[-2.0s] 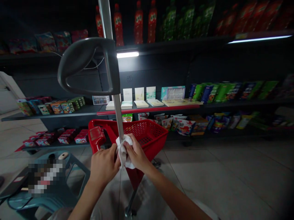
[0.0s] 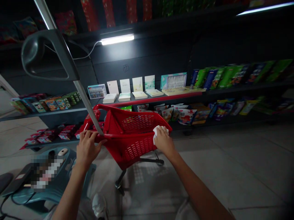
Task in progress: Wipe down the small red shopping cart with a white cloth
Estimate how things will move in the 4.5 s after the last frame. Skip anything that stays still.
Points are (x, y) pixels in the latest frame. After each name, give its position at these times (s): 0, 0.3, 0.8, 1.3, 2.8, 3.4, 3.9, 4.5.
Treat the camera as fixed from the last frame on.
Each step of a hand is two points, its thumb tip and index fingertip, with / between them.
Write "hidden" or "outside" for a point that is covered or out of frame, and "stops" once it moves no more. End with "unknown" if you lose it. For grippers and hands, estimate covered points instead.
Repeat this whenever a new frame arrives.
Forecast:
white cloth: (158, 133) (136, 138) (116, 138) (122, 157) (122, 149) (130, 156) (147, 145) (127, 158)
left hand: (105, 139)/(99, 134) (104, 139)/(100, 134) (102, 142)/(103, 133) (105, 139)/(103, 132) (107, 140)/(105, 133) (107, 139)/(105, 132) (110, 139)/(107, 132) (112, 137)/(109, 131)
right hand: (157, 136)/(156, 127) (137, 142)/(133, 131) (117, 151)/(108, 142) (125, 166)/(116, 160) (123, 150)/(116, 144) (130, 157)/(124, 153) (150, 144)/(146, 137) (129, 158)/(127, 152)

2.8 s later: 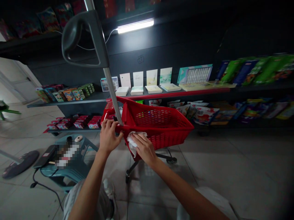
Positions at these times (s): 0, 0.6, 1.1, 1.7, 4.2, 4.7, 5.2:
white cloth: (135, 141) (142, 150) (161, 141) (138, 151) (189, 136) (182, 139) (176, 142)
left hand: (121, 131)/(120, 124) (122, 130)/(120, 124) (124, 130)/(122, 123) (126, 128)/(124, 122) (130, 127)/(123, 121) (132, 127)/(125, 120) (127, 127)/(122, 120)
right hand: (137, 143)/(130, 136) (142, 150)/(137, 145) (164, 140)/(160, 132) (141, 151)/(138, 145) (187, 130)/(185, 129) unknown

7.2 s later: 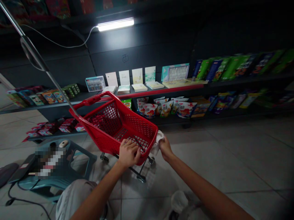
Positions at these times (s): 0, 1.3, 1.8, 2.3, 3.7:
small red shopping cart: (119, 130) (118, 129) (120, 129) (120, 129) (129, 134)
white cloth: hidden (147, 159) (154, 149) hidden (144, 122)
left hand: (139, 148)/(136, 153) (137, 147)/(135, 153) (139, 148)/(136, 154) (139, 150)/(136, 155) (119, 155)/(114, 159)

